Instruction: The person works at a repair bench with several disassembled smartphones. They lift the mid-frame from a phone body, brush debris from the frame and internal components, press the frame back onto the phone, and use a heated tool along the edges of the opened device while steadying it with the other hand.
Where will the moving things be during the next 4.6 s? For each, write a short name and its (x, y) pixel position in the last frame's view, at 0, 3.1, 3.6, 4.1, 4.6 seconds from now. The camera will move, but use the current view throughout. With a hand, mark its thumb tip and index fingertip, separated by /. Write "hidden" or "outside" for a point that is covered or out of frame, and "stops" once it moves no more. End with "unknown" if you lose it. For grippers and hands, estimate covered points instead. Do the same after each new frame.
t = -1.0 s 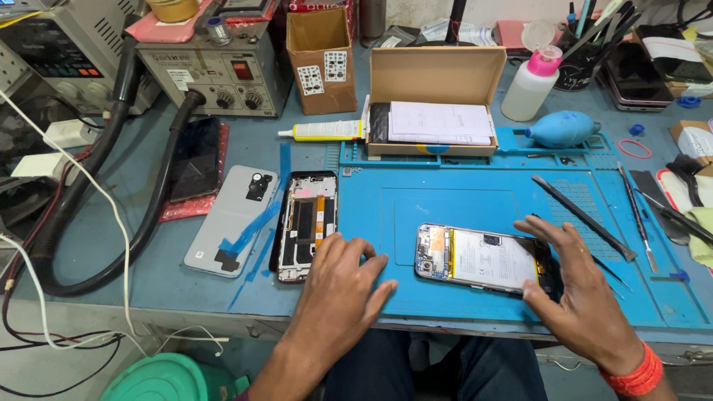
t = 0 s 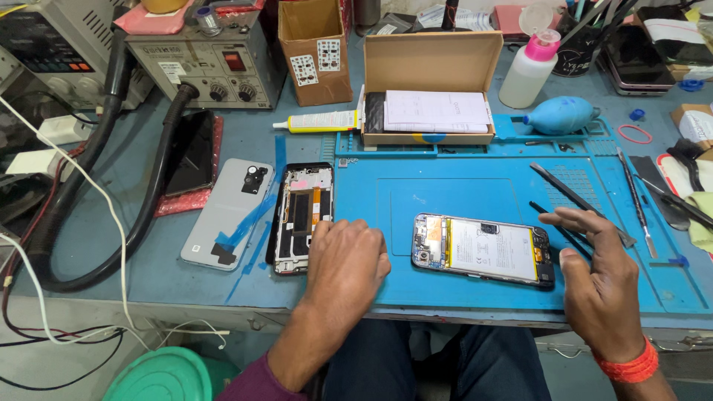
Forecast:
light blue phone back cover with grey inner side: (227, 214) (227, 214) (238, 205) (229, 197) (218, 188)
left hand: (385, 260)/(377, 259) (239, 322)/(204, 323) (250, 260)/(201, 198) (205, 230)/(192, 194) (168, 205)/(157, 202)
right hand: (571, 250)/(564, 213) (557, 229)/(545, 220) (564, 231)/(552, 219) (559, 233)/(548, 223) (559, 236)/(548, 222)

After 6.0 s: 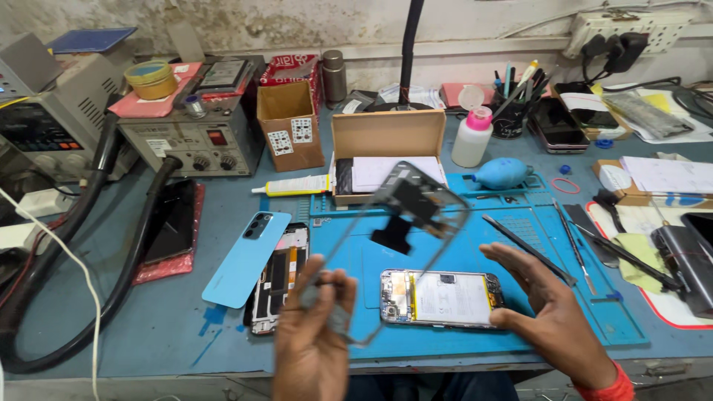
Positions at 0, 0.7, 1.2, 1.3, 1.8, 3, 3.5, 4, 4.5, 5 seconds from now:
blue phone mid-frame with black foil flap: (384, 252) (540, 289) (605, 307) (613, 312) (508, 273) (416, 233) (387, 201) (391, 205) (394, 203) (389, 199)
small black cleaning brush: (610, 208) (610, 208) (610, 208) (610, 208) (610, 208) (610, 208) (610, 208) (594, 192) (506, 94) (484, 104)
left hand: (327, 291)/(321, 263) (437, 320)/(452, 303) (457, 347)/(469, 340) (466, 356)/(478, 347) (461, 333)/(475, 328) (433, 290)/(429, 223) (380, 235)/(418, 202) (357, 223)/(420, 209) (362, 221)/(419, 206) (360, 222)/(415, 201)
right hand: (491, 319)/(493, 246) (599, 336)/(482, 249) (648, 375)/(515, 284) (656, 387)/(520, 287) (543, 279)/(485, 251) (452, 298)/(433, 305) (604, 234)/(615, 215) (584, 205)/(598, 201) (522, 113)/(512, 98) (500, 111)/(485, 102)

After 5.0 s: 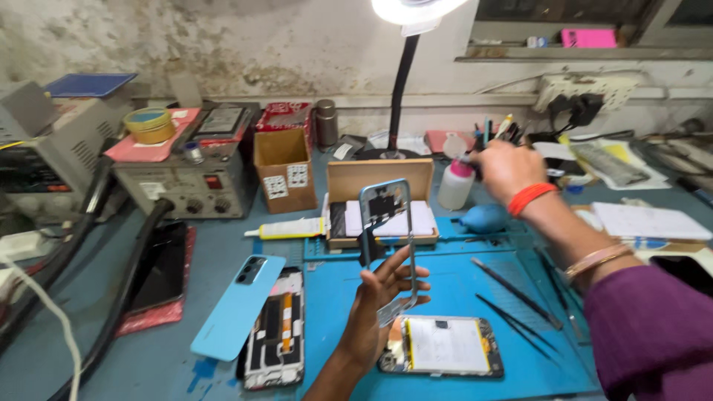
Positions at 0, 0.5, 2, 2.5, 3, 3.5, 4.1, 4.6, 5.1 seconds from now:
blue phone mid-frame with black foil flap: (388, 248) (419, 246) (430, 259) (431, 262) (420, 258) (483, 309) (474, 289) (450, 298) (439, 323)
small black cleaning brush: (472, 162) (466, 315) (440, 353) (447, 349) (486, 362) (509, 349) (557, 330) (559, 281) (531, 301)
left hand: (362, 273)/(411, 249) (381, 301)/(428, 258) (401, 326)/(432, 260) (404, 328)/(434, 264) (435, 318)/(423, 264) (447, 342)/(439, 280) (461, 340)/(432, 276) (364, 368)/(458, 305) (375, 307)/(462, 304)
right hand: (483, 164)/(470, 155) (494, 315)/(484, 291) (451, 343)/(444, 322) (452, 340)/(446, 320) (495, 366)/(487, 346) (517, 351)/(517, 335) (565, 337)/(561, 314) (563, 284)/(567, 261) (547, 283)/(544, 255)

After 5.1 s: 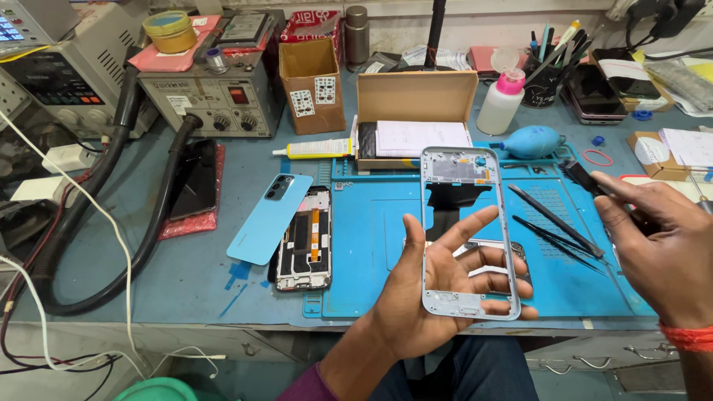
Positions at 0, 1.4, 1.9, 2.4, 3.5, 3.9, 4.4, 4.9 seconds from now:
blue phone mid-frame with black foil flap: (468, 233) (609, 151) (582, 165) (628, 157) (636, 157) (657, 158) (648, 160) (643, 161)
left hand: (401, 213)/(495, 217) (461, 243)/(462, 215) (454, 259)/(466, 248) (447, 263)/(474, 245) (485, 259)/(508, 247) (455, 225)/(472, 207) (414, 244)/(438, 235) (410, 248)/(436, 239)
right hand: (598, 200)/(599, 169) (654, 218)/(628, 241) (651, 218)/(626, 241) (675, 222)/(642, 238) (674, 224)/(643, 242) (692, 225)/(662, 233) (684, 228)/(655, 235) (676, 230)/(649, 239)

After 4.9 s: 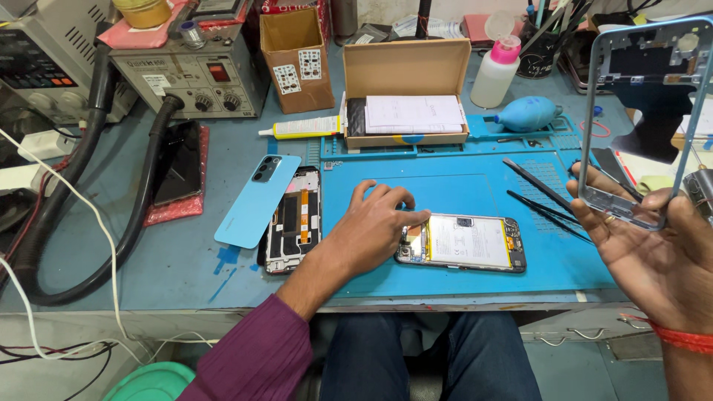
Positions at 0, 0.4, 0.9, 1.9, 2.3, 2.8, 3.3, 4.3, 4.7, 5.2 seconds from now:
blue phone mid-frame with black foil flap: (644, 125) (640, 125) (553, 184) (462, 240) (528, 223) (464, 239) (462, 240) (469, 201) stops
opened phone body with white battery: (460, 242) (460, 242) (460, 242) (460, 242) (460, 242) (460, 242) (462, 242) (468, 207) stops
left hand: (402, 226)/(429, 216) (399, 223)/(431, 212) (392, 194)/(402, 156) (400, 272)/(417, 224) (451, 256)/(477, 206) (404, 268)/(424, 226) (406, 274)/(418, 233) (425, 200)/(417, 171) (427, 200)/(413, 162) (424, 203)/(416, 170)
right hand: (676, 196)/(647, 208) (676, 195)/(646, 206) (590, 231)/(584, 211) (507, 281)/(497, 235) (582, 269)/(579, 211) (514, 283)/(503, 234) (512, 279)/(499, 230) (529, 210)/(525, 215) (528, 212)/(523, 214) (530, 217)/(512, 201)

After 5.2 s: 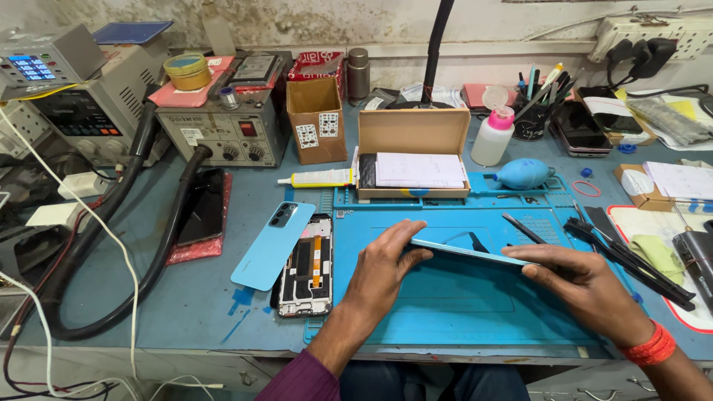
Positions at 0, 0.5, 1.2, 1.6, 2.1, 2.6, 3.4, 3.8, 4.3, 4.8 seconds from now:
blue phone mid-frame with black foil flap: (474, 253) (479, 255) (484, 255) (487, 257) (478, 253) (475, 246) (468, 251) (463, 277) (472, 278) (479, 279)
opened phone body with white battery: (472, 257) (478, 261) (483, 260) (485, 262) (477, 260) (474, 255) (467, 259) (461, 288) (471, 291) (478, 293)
left hand: (429, 255)/(422, 224) (427, 254)/(429, 229) (437, 257)/(439, 231) (454, 259)/(458, 246) (455, 257)/(459, 246) (450, 252)/(460, 237) (456, 256)/(457, 245) (448, 288)/(453, 268) (452, 284)/(452, 271) (453, 286)/(462, 269)
right hand: (529, 272)/(511, 256) (528, 282)/(518, 253) (527, 279)/(519, 252) (521, 279)/(514, 251) (503, 272)/(494, 247) (497, 264)/(489, 242) (481, 269)/(477, 247) (475, 295)/(471, 272) (499, 301)/(496, 268) (516, 300)/(508, 273)

